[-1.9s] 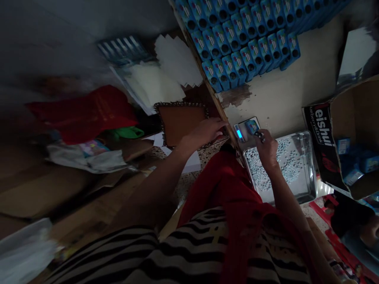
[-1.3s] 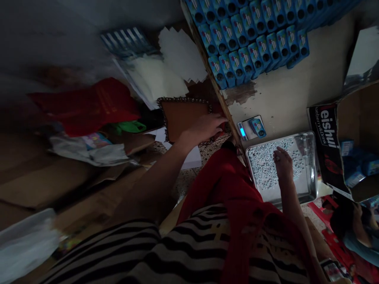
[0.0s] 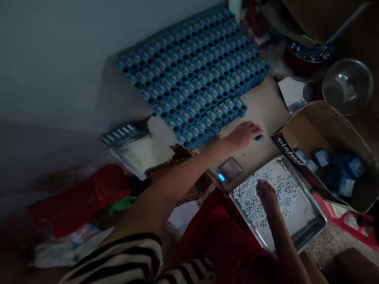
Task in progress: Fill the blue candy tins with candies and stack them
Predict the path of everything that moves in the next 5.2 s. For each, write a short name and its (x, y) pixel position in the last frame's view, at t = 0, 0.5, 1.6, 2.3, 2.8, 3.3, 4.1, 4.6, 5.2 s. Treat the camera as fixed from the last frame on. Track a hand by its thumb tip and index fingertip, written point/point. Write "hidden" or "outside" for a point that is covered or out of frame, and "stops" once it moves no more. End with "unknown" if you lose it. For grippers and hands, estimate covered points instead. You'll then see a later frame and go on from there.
blue candy tin: (258, 136) (244, 110) (239, 105) stops
blue candy tin: (302, 156) (302, 156) (298, 152) (282, 176) (273, 191) (265, 197) (266, 192) (267, 195) (267, 197)
left hand: (251, 135)/(260, 135) (248, 113)/(248, 110) (298, 161)/(299, 147) unknown
right hand: (260, 181)/(258, 181) (275, 189)/(271, 192) (278, 194)/(282, 188) (266, 202)/(272, 193) (277, 200)/(274, 197) (299, 214)/(297, 213) (293, 196)/(293, 197) (310, 211)/(295, 213) (309, 216)/(301, 205)

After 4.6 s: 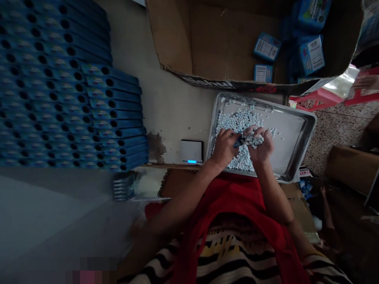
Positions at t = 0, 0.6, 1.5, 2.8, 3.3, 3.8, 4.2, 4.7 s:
blue candy tin: (239, 140) (242, 142) (226, 143) (240, 147) (227, 143) (225, 146) (229, 147) (231, 147)
left hand: (235, 144)/(243, 138) (239, 144)/(243, 139) (226, 144)/(228, 137) (238, 150)/(241, 145) (227, 145)/(228, 139) (224, 148)/(227, 141) (231, 148)/(233, 145) (231, 148)/(232, 146)
right hand: (267, 126)/(257, 139) (271, 131)/(259, 127) (237, 138)/(239, 121) (260, 145)/(253, 155) (240, 164)/(240, 151) (247, 131)/(249, 137) (235, 139)/(237, 148) (246, 138)/(239, 150)

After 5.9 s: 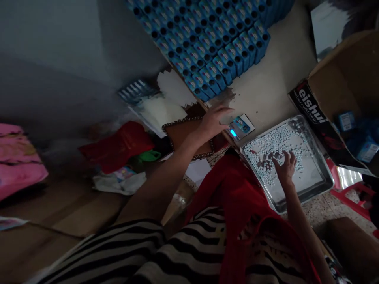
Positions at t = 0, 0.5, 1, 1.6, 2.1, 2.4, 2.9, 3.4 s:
blue candy tin: (242, 125) (242, 125) (242, 125) (245, 125) (267, 155) (250, 137) (242, 126) (246, 124)
left hand: (228, 125)/(234, 111) (208, 147)/(209, 141) (211, 130)/(214, 123) (244, 131)/(248, 123) (263, 152)/(270, 154) (250, 140)/(251, 133) (235, 130)/(237, 116) (205, 131)/(203, 124)
right hand: (274, 158)/(282, 151) (267, 153)/(271, 152) (279, 158)/(280, 159) (273, 154)/(274, 153) (271, 146)/(266, 147) (271, 148)/(270, 148) (268, 155)/(267, 154) (264, 155)/(266, 151)

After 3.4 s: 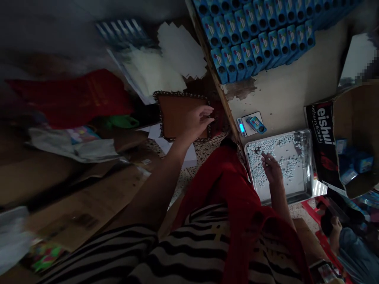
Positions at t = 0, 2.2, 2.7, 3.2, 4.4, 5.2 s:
blue candy tin: (256, 124) (295, 60) (297, 52) stops
blue candy tin: (340, 147) (340, 147) (341, 148) (341, 150) (256, 168) (260, 144)
left hand: (213, 120)/(213, 111) (312, 71)/(306, 62) (286, 142)/(291, 146) (279, 131)/(288, 127) (260, 177)/(263, 163) (267, 155)/(265, 145)
right hand: (265, 160)/(268, 156) (287, 164)/(282, 166) unknown

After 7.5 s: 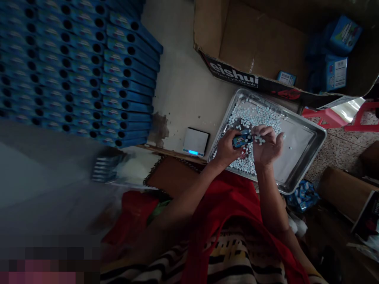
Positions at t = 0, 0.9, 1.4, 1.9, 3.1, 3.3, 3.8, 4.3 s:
blue candy tin: (242, 140) (236, 137) (238, 144) (241, 143) (236, 143) (238, 142) (236, 139) (193, 137)
left hand: (240, 145)/(241, 136) (237, 141)/(236, 131) (238, 147)/(240, 140) (243, 148)/(243, 140) (235, 149)/(235, 140) (237, 149)/(238, 140) (234, 145)/(236, 136) (190, 144)/(193, 132)
right hand: (284, 129)/(263, 138) (251, 126)/(257, 118) (270, 134)/(262, 138) (270, 146)/(253, 150) (264, 132)/(258, 142) (259, 130)/(255, 145) (271, 139)/(270, 143) (259, 141)/(260, 142)

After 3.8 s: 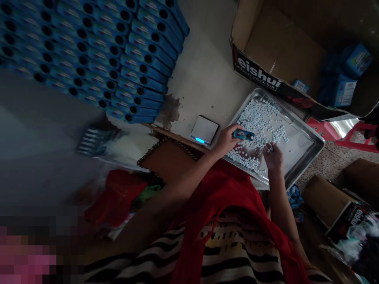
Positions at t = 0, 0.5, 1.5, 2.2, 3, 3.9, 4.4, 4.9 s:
blue candy tin: (243, 135) (204, 126) (204, 122) (207, 123) (248, 141) (220, 132) (197, 126) (199, 124)
left hand: (240, 140)/(244, 132) (201, 132)/(206, 121) (174, 154)/(173, 146) (205, 127)/(209, 119) (243, 142)/(249, 139) (218, 135)/(219, 127) (197, 134)/(190, 114) (174, 149)/(168, 138)
right hand: (275, 140)/(273, 144) (264, 141)/(264, 142) (261, 128)/(264, 133) (246, 147)/(251, 145) (253, 147)/(249, 141) (252, 147)/(267, 132) (251, 139)/(253, 141) (255, 144)/(258, 143)

